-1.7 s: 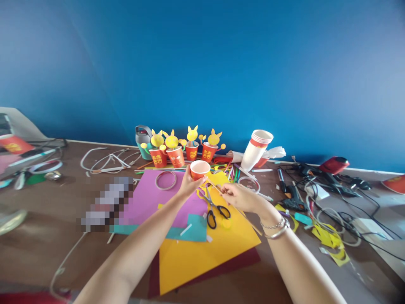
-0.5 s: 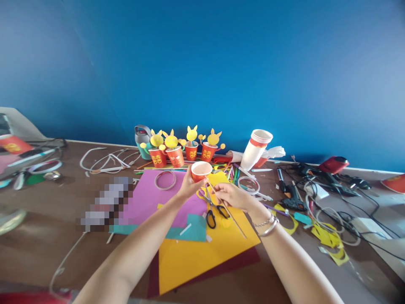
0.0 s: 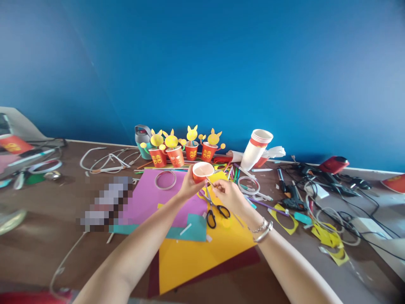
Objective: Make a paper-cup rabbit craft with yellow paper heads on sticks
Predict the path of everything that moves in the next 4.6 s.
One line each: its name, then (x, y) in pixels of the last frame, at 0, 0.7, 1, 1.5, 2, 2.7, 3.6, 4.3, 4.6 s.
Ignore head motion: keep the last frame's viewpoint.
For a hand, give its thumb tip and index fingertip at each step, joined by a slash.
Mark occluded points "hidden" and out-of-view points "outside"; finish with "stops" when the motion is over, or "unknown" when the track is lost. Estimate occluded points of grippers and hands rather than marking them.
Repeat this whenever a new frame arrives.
red paper cup: (202, 173) (203, 173) (204, 174) (211, 178) (204, 174) (210, 180) (191, 168) (206, 176) (206, 177)
thin wooden stick: (225, 203) (223, 204) (224, 203) (225, 205) (219, 198) (231, 175) (244, 166) (225, 172) (225, 173)
left hand: (208, 180)/(201, 167) (211, 182)/(201, 166) (211, 181)/(202, 166) (211, 183)/(208, 169) (207, 180)/(200, 164) (212, 188)/(211, 175) (203, 173)/(196, 164) (215, 187)/(205, 168) (215, 188)/(209, 169)
right hand: (213, 188)/(214, 193) (210, 185)/(210, 188) (210, 184)/(213, 191) (211, 182)/(215, 188) (208, 196)/(213, 206) (226, 168)/(225, 181) (252, 162)/(252, 167) (219, 181)/(218, 180) (218, 179)/(217, 179)

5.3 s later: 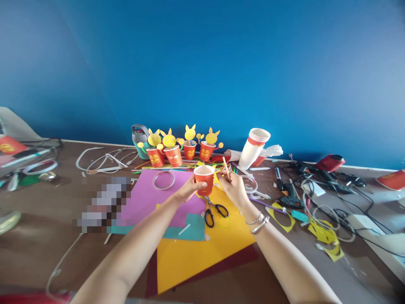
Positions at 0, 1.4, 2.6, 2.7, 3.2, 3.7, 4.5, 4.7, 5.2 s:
red paper cup: (204, 180) (203, 174) (208, 183) (207, 179) (212, 181) (214, 183) (193, 166) (189, 166) (189, 167)
thin wooden stick: (227, 170) (223, 166) (218, 172) (209, 180) (200, 183) (194, 229) (223, 171) hidden hidden
left hand: (208, 185)/(211, 172) (210, 186)/(204, 166) (217, 198)/(215, 178) (213, 192)/(209, 172) (215, 191)/(212, 173) (216, 190)/(214, 174) (203, 172)/(192, 162) (193, 164)/(192, 162) (187, 160)/(193, 162)
right hand: (218, 175)/(217, 177) (226, 171)/(223, 174) (211, 185)/(209, 185) (225, 185)/(224, 178) (223, 185)/(217, 172) (199, 221)/(189, 218) (228, 178)/(222, 180) (227, 188)/(224, 187) (220, 199)/(211, 190)

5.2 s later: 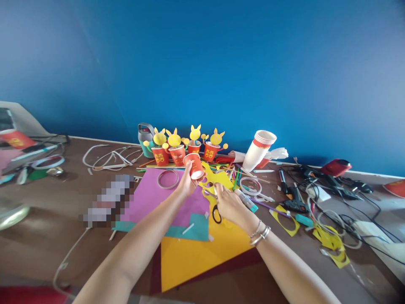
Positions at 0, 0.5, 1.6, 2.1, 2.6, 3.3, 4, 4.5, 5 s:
red paper cup: (194, 166) (195, 168) (199, 170) (196, 167) (202, 169) (212, 176) (208, 175) (209, 176) (211, 178)
thin wooden stick: hidden hidden hidden hidden hidden hidden (230, 173) (270, 169) (232, 179)
black-handled scissors: (216, 205) (206, 194) (205, 195) (212, 202) stops
left hand: (192, 160)/(198, 161) (194, 162)/(200, 165) (201, 164)/(203, 166) (200, 165)/(195, 160) (208, 175)/(200, 166) (215, 186)/(207, 169) (211, 182)/(204, 167) (211, 183)/(205, 166) (213, 185)/(207, 168)
right hand: (224, 200)/(215, 190) (208, 194)/(203, 183) (212, 194)/(204, 182) (228, 193)/(225, 193) (251, 188)/(247, 187) (242, 176)/(239, 178) (233, 179)/(223, 176) (249, 168)/(239, 171) (223, 179)/(220, 179)

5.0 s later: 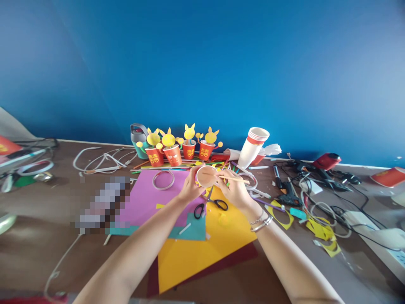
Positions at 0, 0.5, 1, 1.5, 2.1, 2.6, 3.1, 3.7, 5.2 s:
thin wooden stick: (227, 177) (227, 180) (226, 185) (237, 190) (231, 185) (235, 178) (233, 183) (224, 179) (279, 125)
left hand: (208, 184)/(202, 167) (209, 184)/(202, 167) (208, 183)/(203, 168) (209, 182)/(205, 169) (211, 185)/(209, 173) (212, 187)/(207, 171) stops
right hand: (218, 177)/(215, 178) (217, 179)/(213, 180) (214, 180)/(211, 183) (215, 180)/(214, 186) (215, 180)/(214, 183) (218, 178)/(215, 179) (214, 180)/(214, 184) (218, 180)/(216, 183) (261, 160)/(253, 158)

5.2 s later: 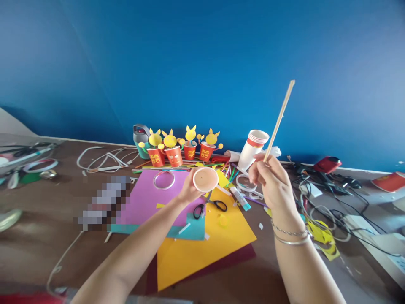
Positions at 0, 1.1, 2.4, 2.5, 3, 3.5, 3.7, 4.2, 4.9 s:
red paper cup: hidden (208, 183) (209, 185) (209, 186) (211, 188) (210, 186) (211, 186) (209, 188) (204, 176)
thin wooden stick: (277, 128) (240, 196) (233, 199) (234, 200) (227, 201) (230, 201) (247, 200) (232, 198) (276, 179)
right hand: (259, 162)/(252, 160) (213, 185)/(211, 190) (215, 188)/(216, 193) (216, 188)/(217, 195) (212, 190)/(213, 196) (218, 187)/(216, 197) (219, 185)/(221, 192) (218, 187)/(217, 194) (259, 162)/(252, 179)

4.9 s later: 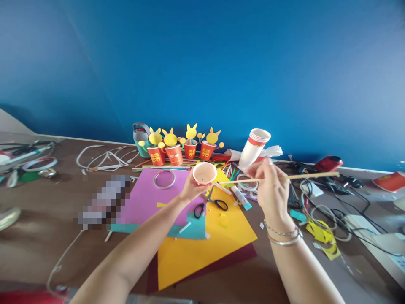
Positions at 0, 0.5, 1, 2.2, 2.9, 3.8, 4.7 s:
red paper cup: (204, 175) (198, 169) (204, 174) (190, 175) (196, 186) stops
thin wooden stick: (278, 178) (215, 171) (215, 173) hidden hidden hidden hidden
red straw: hidden hidden hidden hidden hidden (199, 153) (188, 153)
left hand: (212, 184)/(206, 172) (194, 164)/(208, 172) (205, 172)/(214, 173) (196, 180)/(184, 164) (196, 192)/(193, 175) (204, 151)/(202, 154) (193, 151)/(192, 152)
right hand: (262, 161)/(254, 178) (211, 181)/(217, 179) (214, 182)/(214, 177) (218, 189)/(217, 181) (225, 168)/(226, 169) (205, 158)/(203, 163) (209, 157)/(207, 157)

